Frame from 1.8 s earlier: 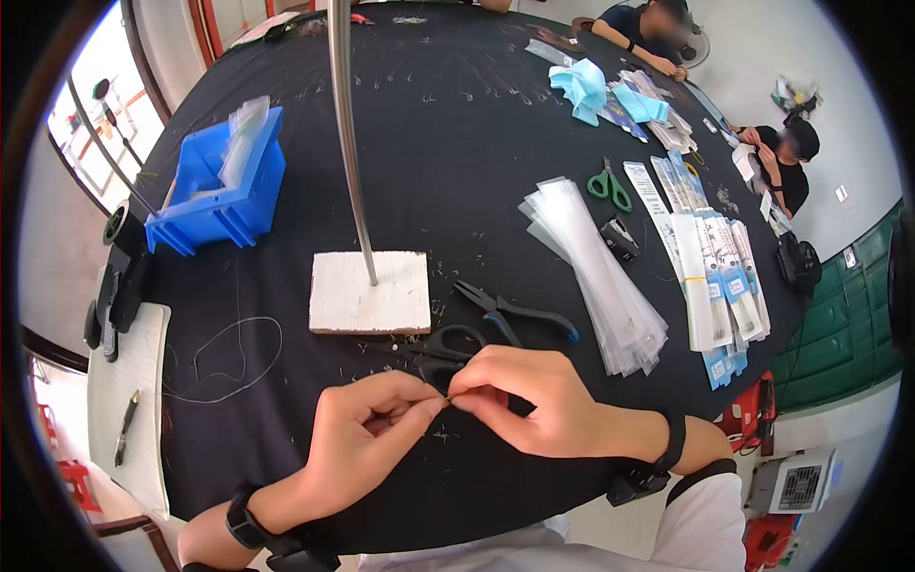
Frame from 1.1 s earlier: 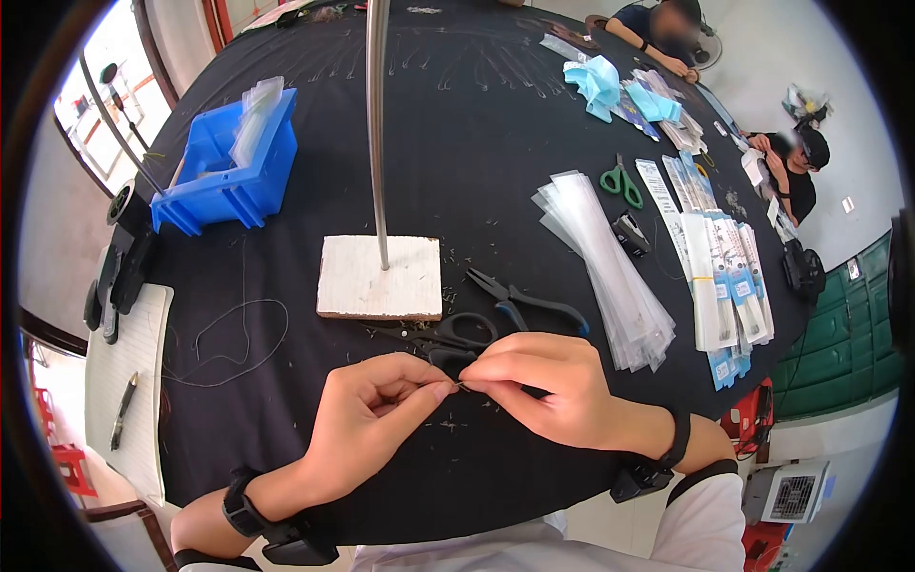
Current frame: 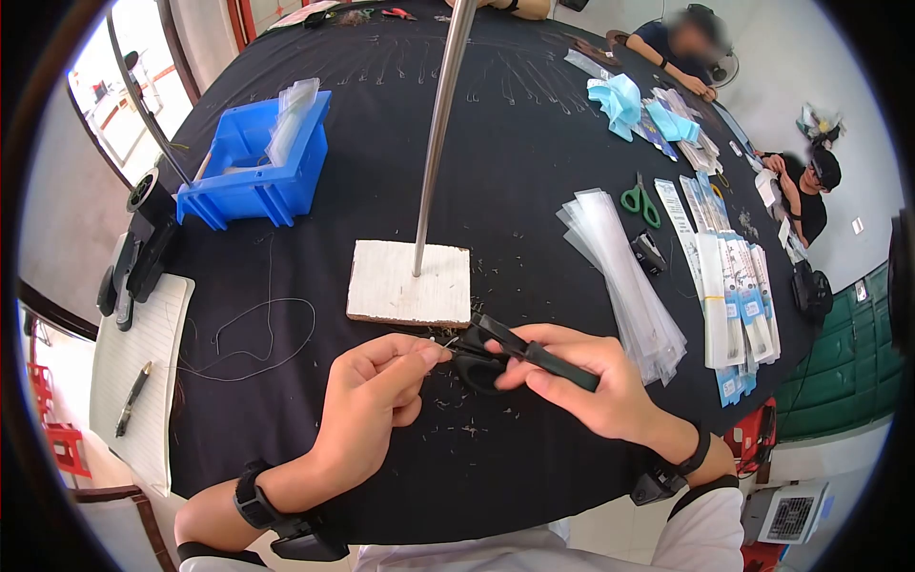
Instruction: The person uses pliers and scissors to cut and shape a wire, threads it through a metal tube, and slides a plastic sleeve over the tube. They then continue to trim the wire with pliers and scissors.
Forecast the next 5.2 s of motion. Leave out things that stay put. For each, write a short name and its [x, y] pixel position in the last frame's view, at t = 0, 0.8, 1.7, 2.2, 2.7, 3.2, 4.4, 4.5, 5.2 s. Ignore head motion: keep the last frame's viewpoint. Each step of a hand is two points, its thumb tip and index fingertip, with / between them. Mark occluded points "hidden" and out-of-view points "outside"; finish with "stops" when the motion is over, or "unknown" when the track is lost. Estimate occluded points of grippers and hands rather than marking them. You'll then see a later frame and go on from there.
black and blue pliers: [526, 350] [504, 359] [512, 342] [512, 348] [511, 366] [510, 363] [536, 317] [538, 315] [533, 309]
thin wire line with hooks: [448, 346] [447, 345] [446, 341] [451, 352] [454, 358] [457, 353] [476, 368] [482, 374] [496, 404]
left hand: [429, 347]/[445, 358] [435, 345]/[446, 364] [430, 348]/[446, 365] [435, 351]/[450, 367] [449, 364]/[459, 375] [447, 363]/[460, 365] [455, 377]/[464, 377] [461, 384]/[470, 383] [475, 406]/[484, 405]
right hand: [525, 378]/[512, 366] [517, 382]/[527, 364] [542, 348]/[536, 331] [537, 358]/[533, 339] [508, 397]/[538, 378] [510, 387]/[538, 377] [537, 333]/[551, 335] [536, 335]/[554, 331] [510, 404]/[513, 396]

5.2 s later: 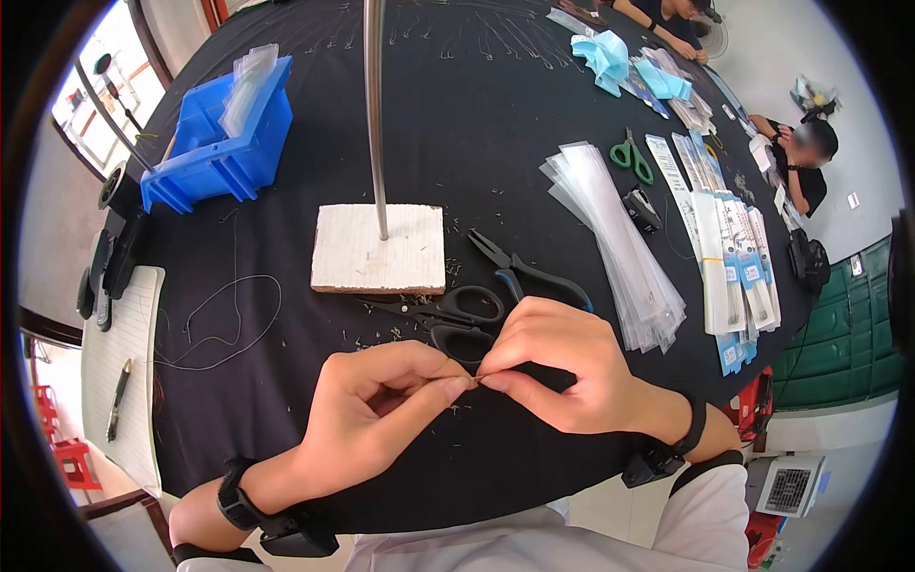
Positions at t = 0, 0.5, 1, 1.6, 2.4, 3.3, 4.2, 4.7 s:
left hand: [450, 384]/[461, 381] [449, 378]/[455, 376] [461, 385]/[461, 378] [453, 380]/[450, 377] [451, 384]/[455, 375] [445, 378]/[446, 369] [453, 386]/[456, 375] [451, 389]/[456, 376]

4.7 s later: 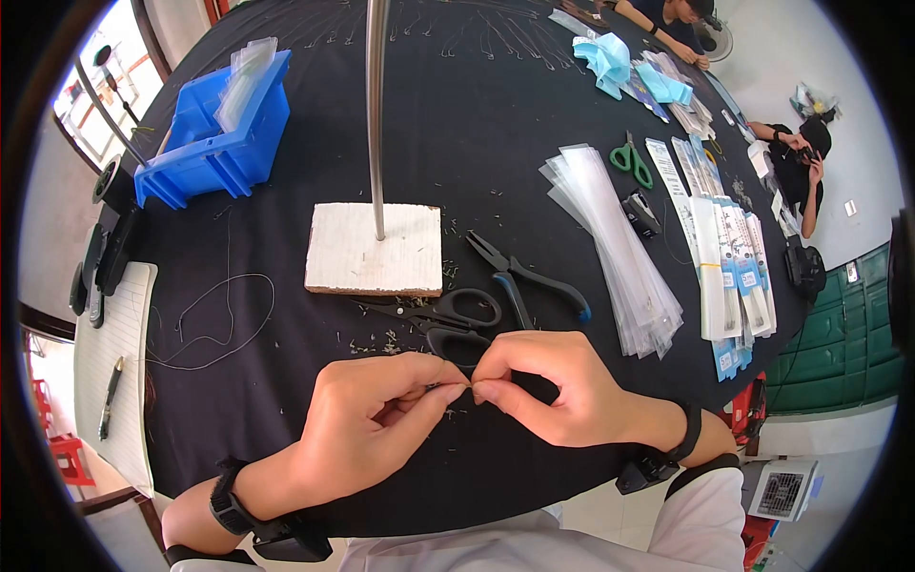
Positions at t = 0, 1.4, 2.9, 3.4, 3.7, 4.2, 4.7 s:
black scissors: [430, 316] [430, 316] [438, 324] [479, 330] [483, 353] [482, 359] [479, 360]
thin wire line with hooks: [470, 385] [469, 386] [456, 371] [420, 344] [409, 332] stops
left hand: [447, 395]/[453, 381] [444, 393]/[451, 382] [430, 366]/[430, 362] [393, 340]/[396, 338] [379, 322]/[389, 323] [376, 318]/[392, 320] [372, 316]/[385, 321]
right hand: [488, 390]/[485, 391] [490, 391]/[491, 393] [489, 362]/[491, 331] [513, 393]/[491, 360] [531, 413]/[497, 381] [518, 396]/[500, 378] [509, 391]/[506, 378]

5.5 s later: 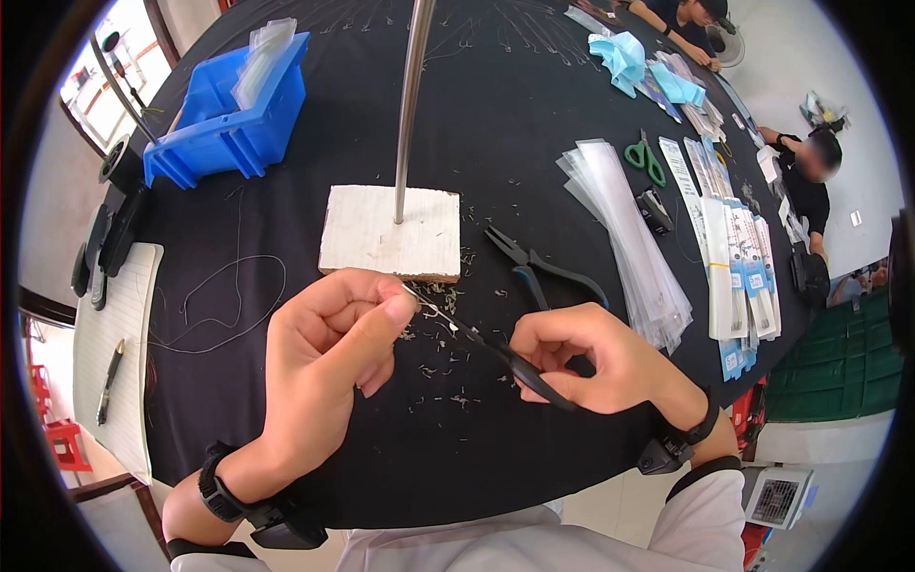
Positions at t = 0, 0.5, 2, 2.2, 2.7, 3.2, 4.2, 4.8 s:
black scissors: [489, 347] [495, 353] [456, 337] stops
thin wire line with hooks: [427, 307] [434, 318] [481, 385] [478, 385] [484, 378] [549, 76] [467, 33] [433, 121]
left hand: [397, 299]/[406, 301] [406, 306]/[415, 308] [459, 366]/[464, 373] [467, 374]/[468, 378] [464, 371]/[472, 379] [297, 363]/[388, 297] [445, 365]/[462, 354] [458, 363]/[468, 354]
right hand: [531, 386]/[527, 377] [535, 391]/[520, 378] [482, 408]/[499, 374] [491, 396]/[506, 377] [509, 379]/[516, 375] outside/[662, 78] unknown

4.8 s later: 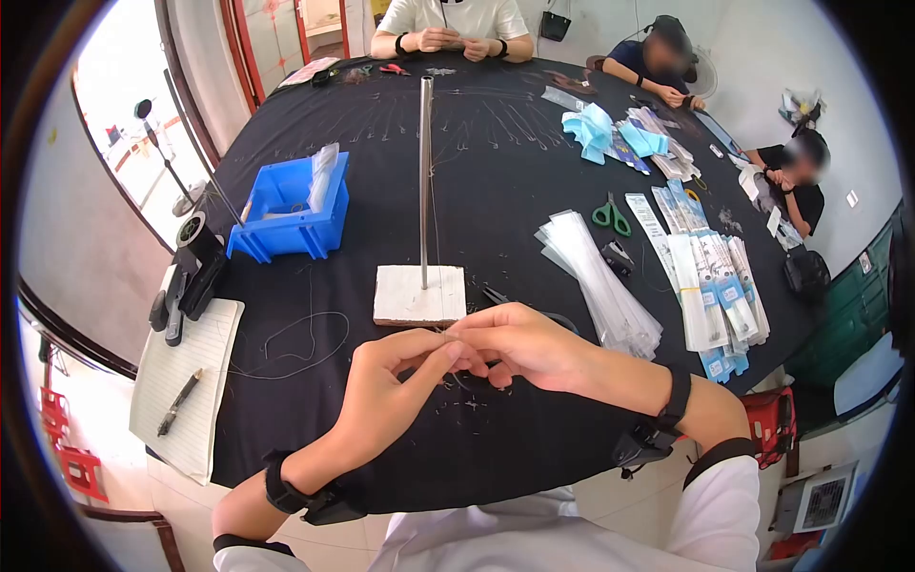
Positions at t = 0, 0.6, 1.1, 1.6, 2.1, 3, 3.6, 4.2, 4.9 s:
thin wire line with hooks: [436, 229] [435, 227] [453, 232] [501, 307] [503, 290] [452, 207] [457, 209] [444, 200] [439, 208]
left hand: [456, 349]/[464, 350] [454, 367]/[463, 356] [447, 342]/[434, 313] [459, 350]/[475, 361] [455, 355]/[471, 365] [444, 325]/[452, 337] [449, 329]/[461, 337] [452, 326]/[462, 327] [429, 89]/[427, 63]
right hand: [450, 334]/[441, 354] [440, 318]/[428, 325] [477, 316]/[469, 310] [537, 256]/[526, 253] [538, 214]/[528, 212] [444, 78]/[445, 66] [447, 76]/[441, 73] [443, 245]/[439, 251] [438, 284]/[437, 299]

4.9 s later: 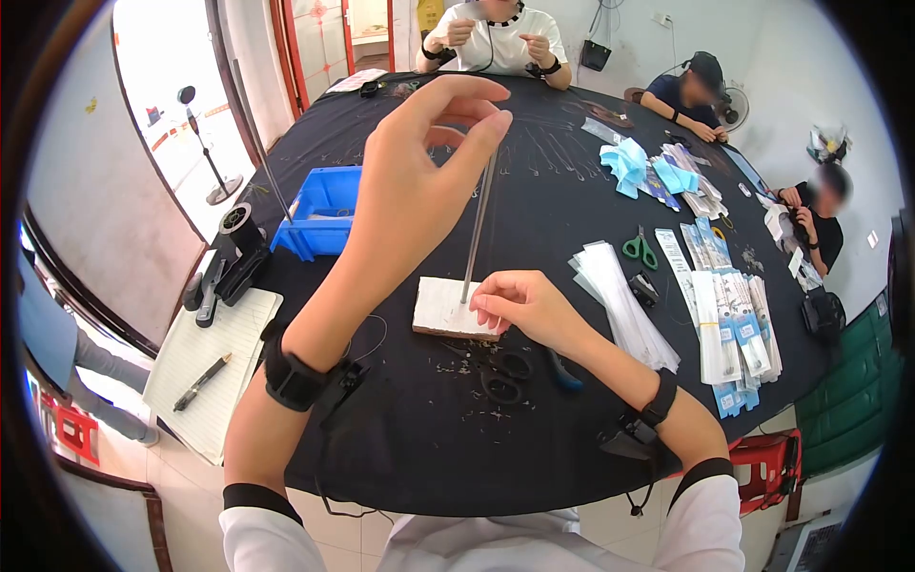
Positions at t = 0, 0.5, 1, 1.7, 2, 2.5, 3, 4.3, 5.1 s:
clear plastic sleeve: hidden hidden [375, 181] [440, 258] [427, 263] [435, 256] [412, 202] [473, 120] [491, 156]
left hand: [501, 123]/[498, 99] [398, 102]/[391, 106] [361, 192]/[362, 184] [414, 197]/[424, 210] [409, 214]/[412, 225] [440, 267]/[436, 269] [421, 203]/[425, 216] [499, 179]/[499, 177] [498, 248]/[502, 241]
right hand: [480, 299]/[477, 312] [475, 295]/[474, 318] [474, 292]/[473, 316] [482, 299]/[472, 313] [486, 302]/[470, 316] [480, 303]/[461, 313] [477, 300]/[459, 311] [493, 279]/[478, 297] [497, 273]/[482, 291]

